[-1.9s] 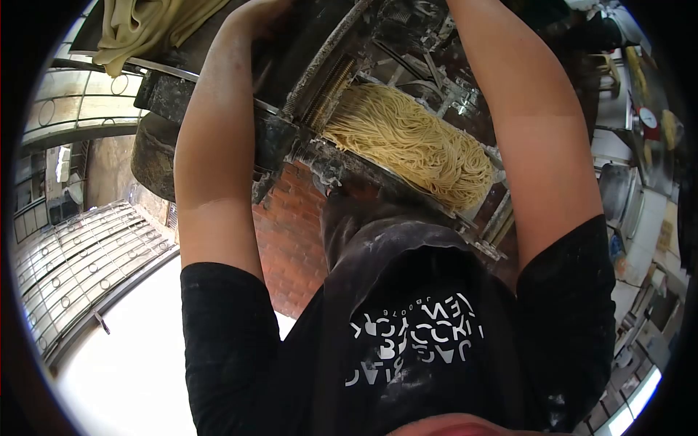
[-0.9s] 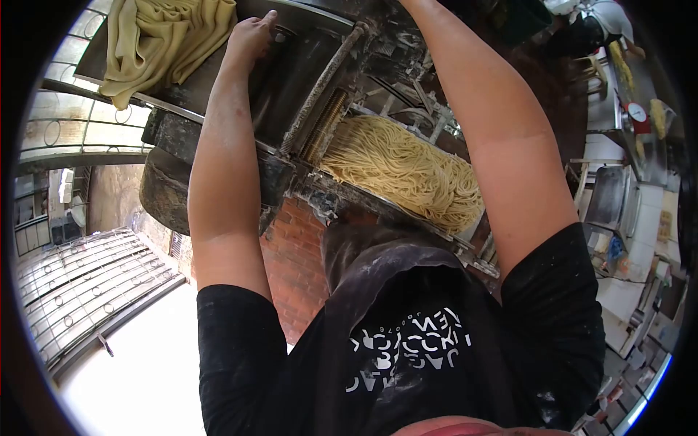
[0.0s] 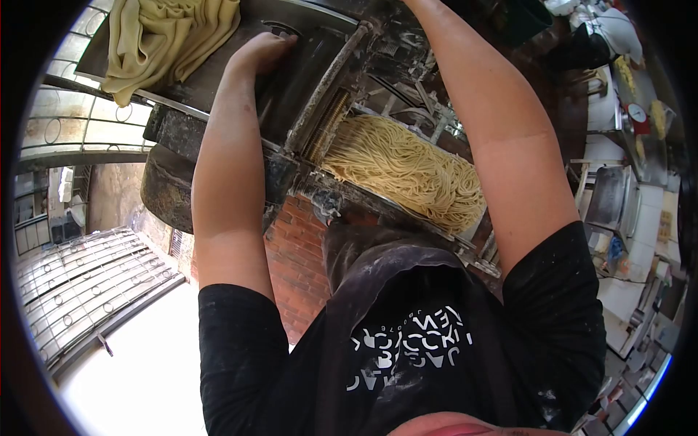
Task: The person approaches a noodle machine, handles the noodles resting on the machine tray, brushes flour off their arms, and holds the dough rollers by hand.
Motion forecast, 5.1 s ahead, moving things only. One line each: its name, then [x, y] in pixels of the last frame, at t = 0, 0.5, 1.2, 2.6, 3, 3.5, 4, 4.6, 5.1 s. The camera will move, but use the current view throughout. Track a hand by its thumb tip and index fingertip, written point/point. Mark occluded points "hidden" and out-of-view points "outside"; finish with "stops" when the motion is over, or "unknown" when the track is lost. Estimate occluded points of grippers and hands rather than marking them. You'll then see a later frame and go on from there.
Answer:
left hand: [296, 30]/[281, 46] [293, 26]/[283, 47] [285, 37]/[256, 29] [280, 21]/[257, 19] [283, 5]/[279, 5] [309, 25]/[307, 29] [313, 26]/[312, 29] [311, 26]/[312, 27] [318, 23]/[315, 25]

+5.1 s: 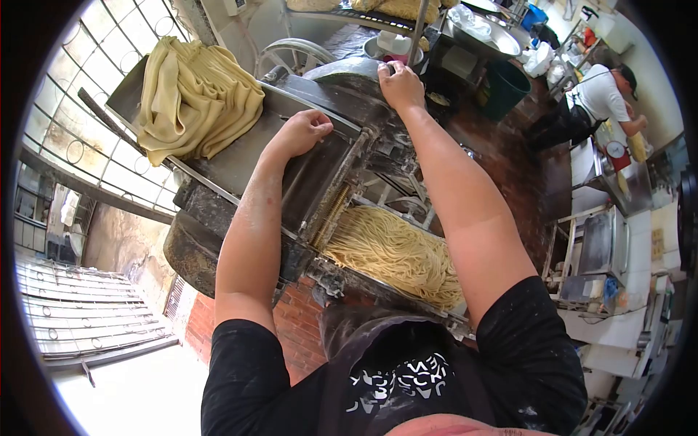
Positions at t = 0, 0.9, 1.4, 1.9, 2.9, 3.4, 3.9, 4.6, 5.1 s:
left hand: [329, 127]/[326, 129] [333, 128]/[329, 129] [328, 129]/[330, 123] [311, 125]/[324, 112] stops

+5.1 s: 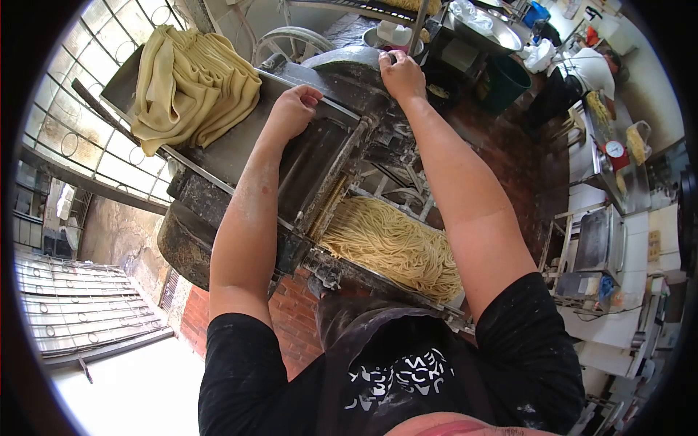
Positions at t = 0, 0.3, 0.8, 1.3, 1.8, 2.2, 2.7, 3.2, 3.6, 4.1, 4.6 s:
left hand: [307, 110]/[318, 97] [306, 111]/[319, 97] [304, 108]/[319, 98] [317, 103]/[320, 98] [319, 105]/[320, 100] stops

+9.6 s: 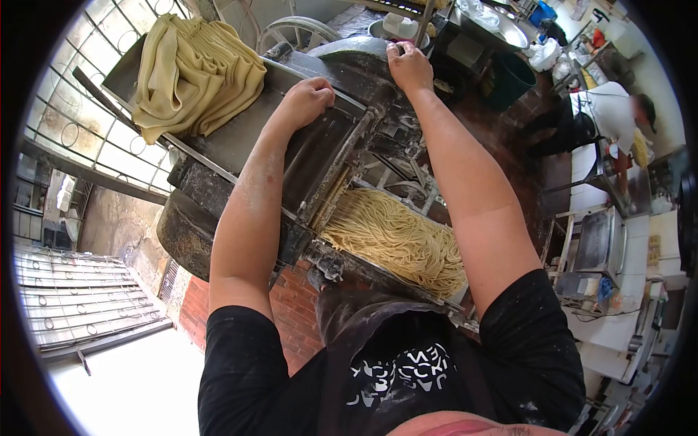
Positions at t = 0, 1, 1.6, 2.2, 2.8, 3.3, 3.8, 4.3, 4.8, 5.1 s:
right hand: [393, 45]/[402, 43] [393, 46]/[402, 44] [383, 50]/[390, 50] [394, 51]/[393, 45] [393, 46]/[401, 46] [393, 46]/[402, 44] stops

